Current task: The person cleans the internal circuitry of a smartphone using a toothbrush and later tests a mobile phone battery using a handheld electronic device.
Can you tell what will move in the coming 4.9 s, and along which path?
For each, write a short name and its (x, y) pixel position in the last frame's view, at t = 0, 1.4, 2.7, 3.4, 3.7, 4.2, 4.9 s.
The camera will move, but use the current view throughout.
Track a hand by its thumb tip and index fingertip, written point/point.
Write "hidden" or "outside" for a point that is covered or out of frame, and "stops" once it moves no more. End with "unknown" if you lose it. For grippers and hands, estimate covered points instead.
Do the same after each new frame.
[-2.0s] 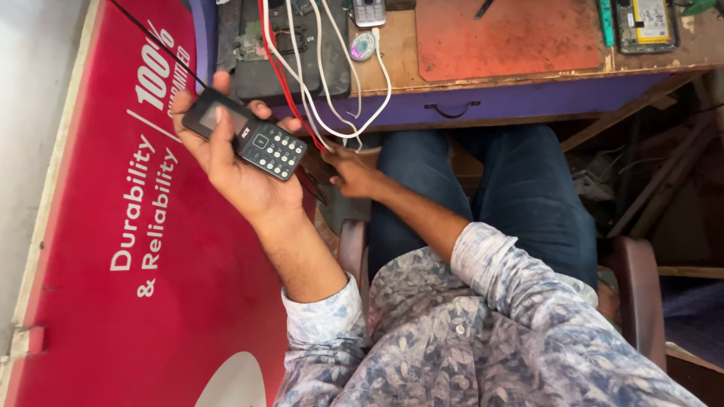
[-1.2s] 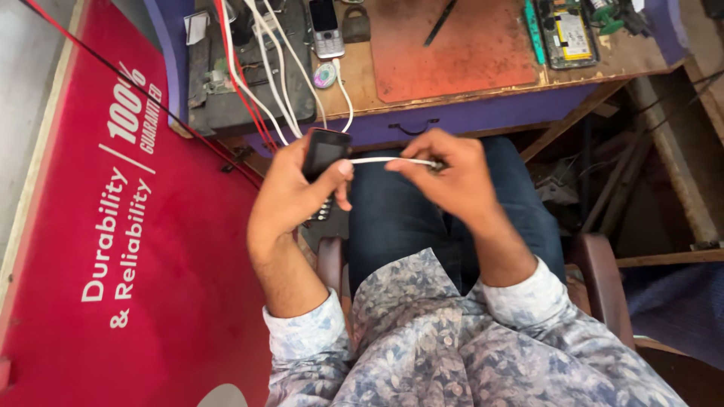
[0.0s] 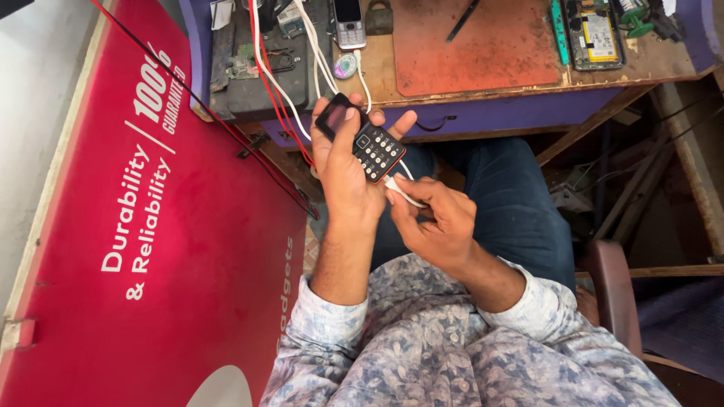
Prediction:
black and orange keypad phone: (361, 138) (359, 138) (387, 119) (386, 115) (375, 115) (266, 102) (255, 104)
white charging cable: (404, 168) (389, 210) (403, 200) (422, 189) (411, 186) (344, 139) (312, 134)
white charging cable with orange tip: (366, 93) (366, 93) (366, 93) (366, 93) (366, 93) (366, 93) (355, 112)
left hand: (351, 114)/(330, 96) (294, 133)/(328, 75) (411, 136)/(375, 78) (401, 132)/(344, 62) (387, 132)/(331, 63) (283, 107)/(201, 63) (270, 116)/(197, 66)
right hand: (392, 192)/(400, 179) (383, 200)/(392, 193) (399, 185)/(411, 184) (408, 177)/(421, 165) (399, 172)/(412, 161) (354, 205)/(360, 190) (350, 59)/(361, 51)

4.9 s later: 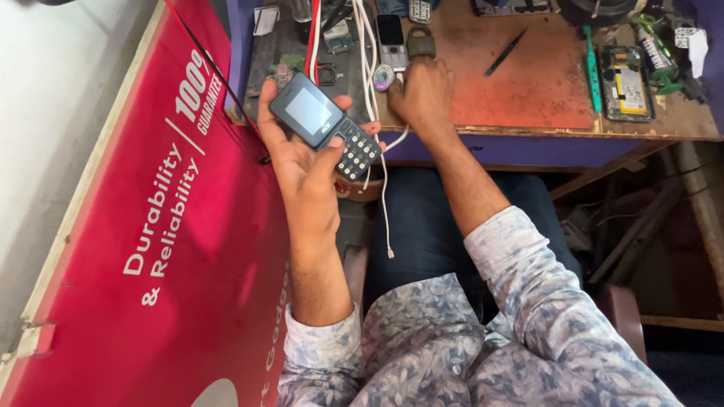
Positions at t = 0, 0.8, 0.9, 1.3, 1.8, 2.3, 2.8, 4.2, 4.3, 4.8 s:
black and orange keypad phone: (325, 127) (328, 124) (330, 124) (327, 127) (328, 126) (331, 124) (367, 130) (355, 129) (350, 127) (364, 119)
white charging cable with orange tip: (398, 139) (401, 144) (402, 145) (405, 146) (407, 147) (410, 144) (414, 140) (402, 149) (405, 159) (406, 183)
silver keypad phone: (391, 42) (405, 38) (400, 41) (395, 38) (397, 40) (403, 40) (395, 50) (416, 56) stops
left hand: (341, 141)/(272, 80) (344, 140)/(274, 82) (345, 139)/(275, 79) (343, 141)/(276, 83) (343, 137)/(278, 80) (335, 139)/(285, 83) (347, 132)/(375, 104) (338, 132)/(363, 100) (342, 132)/(337, 94) (362, 125)/(328, 88)
right hand: (396, 85)/(408, 79) (408, 68)/(417, 71) (406, 72)/(417, 72) (404, 80)/(417, 69) (413, 86)/(413, 70) (410, 68)/(418, 78) (407, 64)/(418, 73) (405, 77)/(416, 72) (424, 103)/(429, 91) (414, 177)/(422, 163)

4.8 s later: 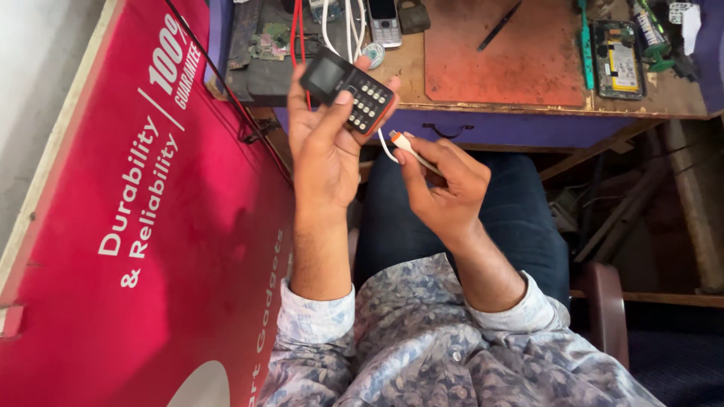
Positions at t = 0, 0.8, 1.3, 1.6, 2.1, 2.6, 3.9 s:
black and orange keypad phone: (347, 92) (370, 98) (376, 90) (389, 96) (382, 81) (375, 80) (374, 80)
white charging cable with orange tip: (388, 151) (397, 206) (401, 208) (408, 223) (370, 229) stops
left hand: (345, 97)/(309, 59) (368, 103)/(329, 55) (389, 108)/(326, 47) (404, 112)/(339, 31) (381, 107)/(354, 35) (373, 106)/(339, 33) (373, 105)/(342, 31)
right hand: (400, 151)/(407, 137) (413, 154)/(401, 167) (417, 155)/(404, 173) (452, 112)/(428, 110) (438, 118)/(487, 66) (445, 123)/(474, 71) unknown

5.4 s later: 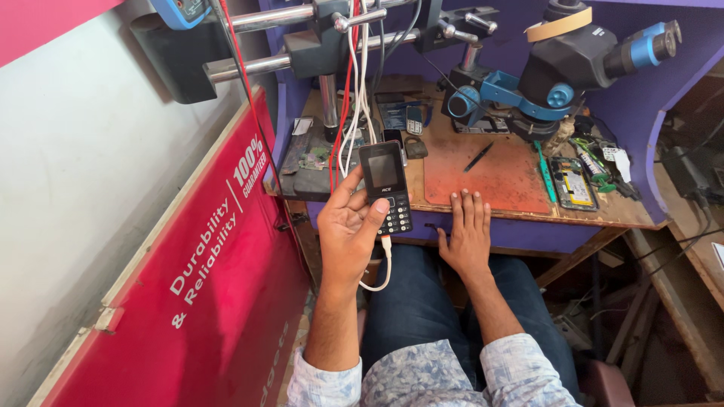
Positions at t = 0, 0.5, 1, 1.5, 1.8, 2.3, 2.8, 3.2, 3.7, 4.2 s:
white charging cable with orange tip: (381, 286) (381, 286) (381, 285) (381, 284) (381, 285) (381, 286) (382, 285) (383, 285) (381, 280) (324, 246)
left hand: (385, 200)/(370, 161) (386, 201)/(369, 160) (385, 200)/(369, 161) (385, 202)/(369, 161) (386, 201)/(369, 162) (386, 202)/(368, 161) (386, 202)/(368, 162) (386, 198)/(376, 168) (399, 206)/(381, 171) (396, 204)/(372, 170)

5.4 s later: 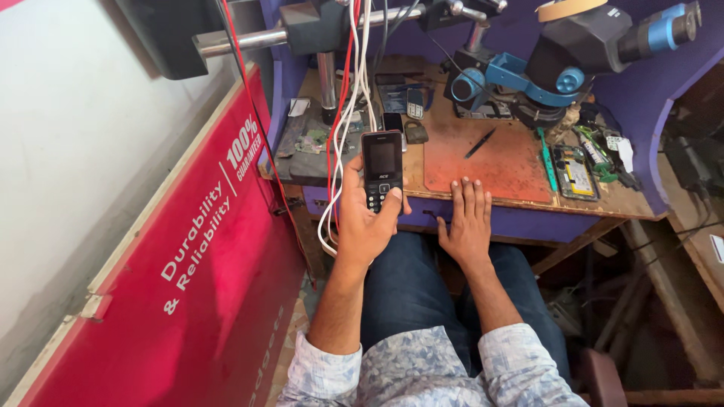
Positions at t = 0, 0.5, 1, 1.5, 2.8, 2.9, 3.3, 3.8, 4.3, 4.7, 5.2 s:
black and orange keypad phone: (384, 172) (385, 173) (385, 174) (386, 173) (392, 178) (394, 178) (400, 189) (424, 204) (420, 199) (431, 202) (439, 213)
white charging cable with orange tip: (322, 230) (322, 231) (322, 231) (323, 230) (326, 234) (328, 235) (410, 269) (434, 242) (429, 268) (428, 262) (432, 268)
left hand: (398, 189)/(375, 151) (399, 189)/(378, 152) (399, 190)/(378, 152) (400, 190)/(379, 153) (407, 193)/(385, 156) (409, 194)/(389, 159) (415, 190)/(407, 160) (443, 207)/(393, 149) (434, 199)/(404, 151) (450, 209)/(427, 167) (458, 221)/(441, 175)

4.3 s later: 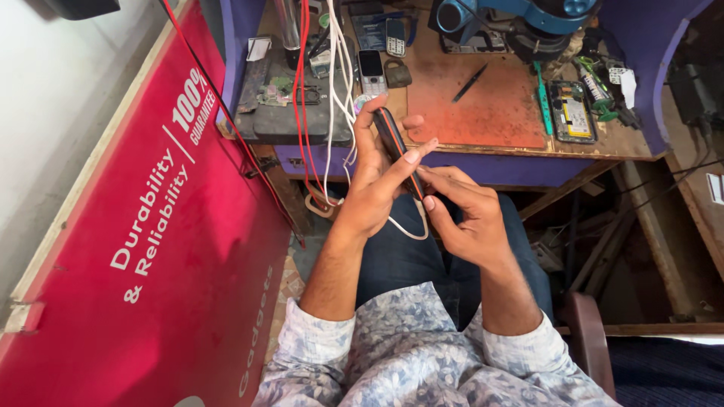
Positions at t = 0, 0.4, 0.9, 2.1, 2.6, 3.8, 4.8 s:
black and orange keypad phone: (399, 155) (413, 158) (422, 169) (434, 171) (439, 173) (440, 176) (388, 147)
white charging cable with orange tip: (411, 235) (410, 228) (414, 233) (360, 191) (352, 188) (341, 189) (395, 229)
left hand: (416, 155)/(379, 95) (434, 166)/(408, 114) (444, 178)/(424, 123) (451, 194)/(439, 129) (453, 211)/(442, 129) (443, 210)/(446, 135) (383, 149)/(378, 109)
right hand: (427, 197)/(419, 167) (434, 194)/(425, 171) (441, 203)/(430, 181) (442, 194)/(445, 152) (456, 181)/(464, 129) (470, 162)/(460, 148) (461, 134)/(469, 120)

